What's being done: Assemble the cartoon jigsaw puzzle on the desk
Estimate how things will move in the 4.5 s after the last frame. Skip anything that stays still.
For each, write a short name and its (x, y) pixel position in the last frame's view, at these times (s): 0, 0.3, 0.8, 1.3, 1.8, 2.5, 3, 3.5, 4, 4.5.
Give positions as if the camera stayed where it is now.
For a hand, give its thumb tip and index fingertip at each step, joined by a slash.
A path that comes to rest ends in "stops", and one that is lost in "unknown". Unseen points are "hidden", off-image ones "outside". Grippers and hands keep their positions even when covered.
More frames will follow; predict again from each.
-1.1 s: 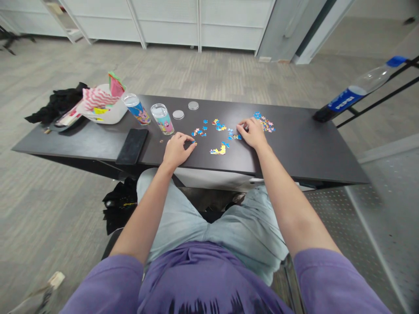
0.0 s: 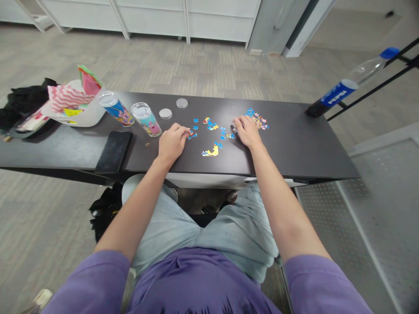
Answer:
left hand: (185, 134)/(190, 136) (205, 131)/(207, 126) (201, 137)/(201, 137) (187, 138)/(191, 138) (188, 138)/(192, 137) (191, 138)/(194, 132) (191, 138)/(194, 132) (190, 139)/(193, 134) (190, 137)/(194, 131) (186, 139)/(195, 141)
right hand: (232, 116)/(232, 124) (236, 114)/(232, 124) (236, 114)/(232, 124) (238, 114)/(236, 121) (223, 144)/(220, 142) (226, 150)/(224, 143) (222, 140)/(222, 129) (230, 138)/(227, 138) (230, 139)/(229, 138) (233, 137)/(230, 136)

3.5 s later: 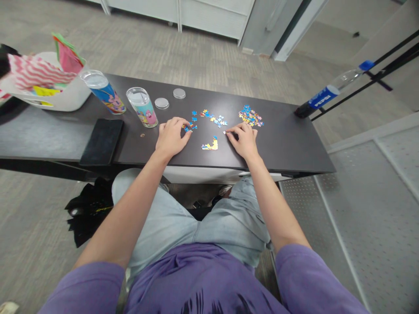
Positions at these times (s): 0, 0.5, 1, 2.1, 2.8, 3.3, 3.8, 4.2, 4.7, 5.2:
pink puzzle piece: hidden hidden hidden (190, 136) (195, 146) (196, 146) (194, 143) (192, 141) stops
left hand: (188, 132)/(190, 127) (188, 130)/(191, 124) (184, 132)/(192, 134) (188, 138)/(188, 134) (193, 148)/(194, 146) (193, 148)/(195, 146) (194, 144)/(193, 144) (193, 141)/(192, 136) (189, 142)/(193, 137) (191, 144)/(195, 142)

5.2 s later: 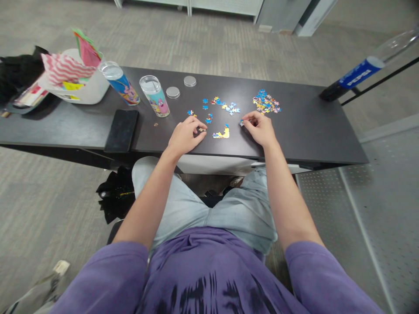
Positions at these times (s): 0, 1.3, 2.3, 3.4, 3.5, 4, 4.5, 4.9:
left hand: (203, 134)/(206, 131) (198, 129)/(194, 120) (199, 134)/(203, 129) (202, 135)/(205, 134) stops

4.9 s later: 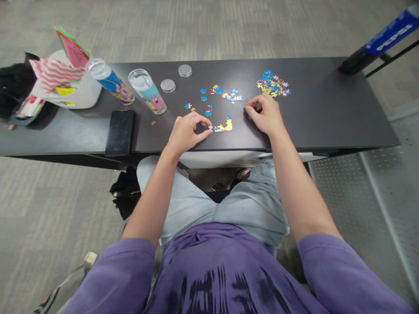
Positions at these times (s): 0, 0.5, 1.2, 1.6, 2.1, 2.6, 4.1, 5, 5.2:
left hand: (207, 131)/(209, 127) (210, 130)/(211, 127) (210, 135)/(213, 130) (210, 134)/(212, 125) (199, 128)/(208, 122) (205, 133)/(210, 127) (212, 132)/(208, 129) (187, 116)/(190, 115) (188, 117)/(188, 114)
right hand: (245, 109)/(245, 108) (244, 109)/(245, 108) (244, 109)/(245, 109) (244, 107)/(244, 107) (224, 131)/(220, 128) (235, 120)/(231, 117) (232, 123)/(230, 120) (219, 136)/(211, 129) (226, 125)/(218, 117)

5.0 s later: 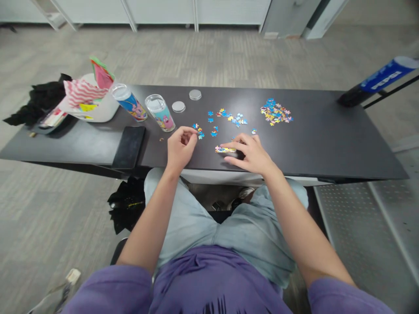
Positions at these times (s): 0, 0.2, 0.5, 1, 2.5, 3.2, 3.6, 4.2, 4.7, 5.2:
red and yellow puzzle piece: (198, 130) (198, 130) (198, 130) (198, 130) (198, 130) (214, 150) stops
left hand: (194, 135)/(196, 135) (194, 135)/(195, 133) (210, 134)/(211, 131) (206, 133)/(211, 134) (195, 147)/(196, 143) (210, 151)/(212, 149) (211, 151)/(213, 149) (208, 150)/(213, 148) (210, 152)/(212, 149) (199, 141)/(204, 139)
right hand: (223, 156)/(215, 148) (230, 146)/(223, 138) (232, 140)/(228, 134) (240, 134)/(235, 129) (236, 135)/(240, 133) (233, 136)/(240, 136) (234, 136)/(239, 136) (232, 137)/(238, 137) (229, 142)/(234, 140) (232, 146)/(232, 141)

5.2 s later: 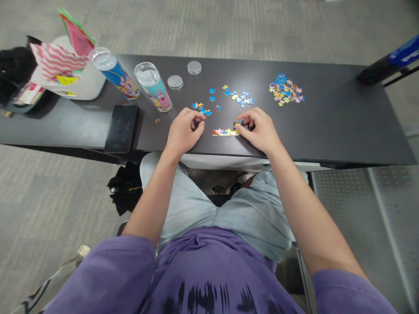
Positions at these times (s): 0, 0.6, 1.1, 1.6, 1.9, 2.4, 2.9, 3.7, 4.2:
blue and red puzzle piece: (218, 108) (218, 108) (214, 124) (207, 125) (206, 124) (214, 130) stops
left hand: (199, 124)/(205, 121) (205, 116)/(209, 111) (205, 118)/(216, 123) (203, 126)/(210, 124) (202, 128)/(204, 121) (206, 135)/(210, 129) (208, 135)/(211, 129) (195, 119)/(196, 110) (196, 110)/(200, 108)

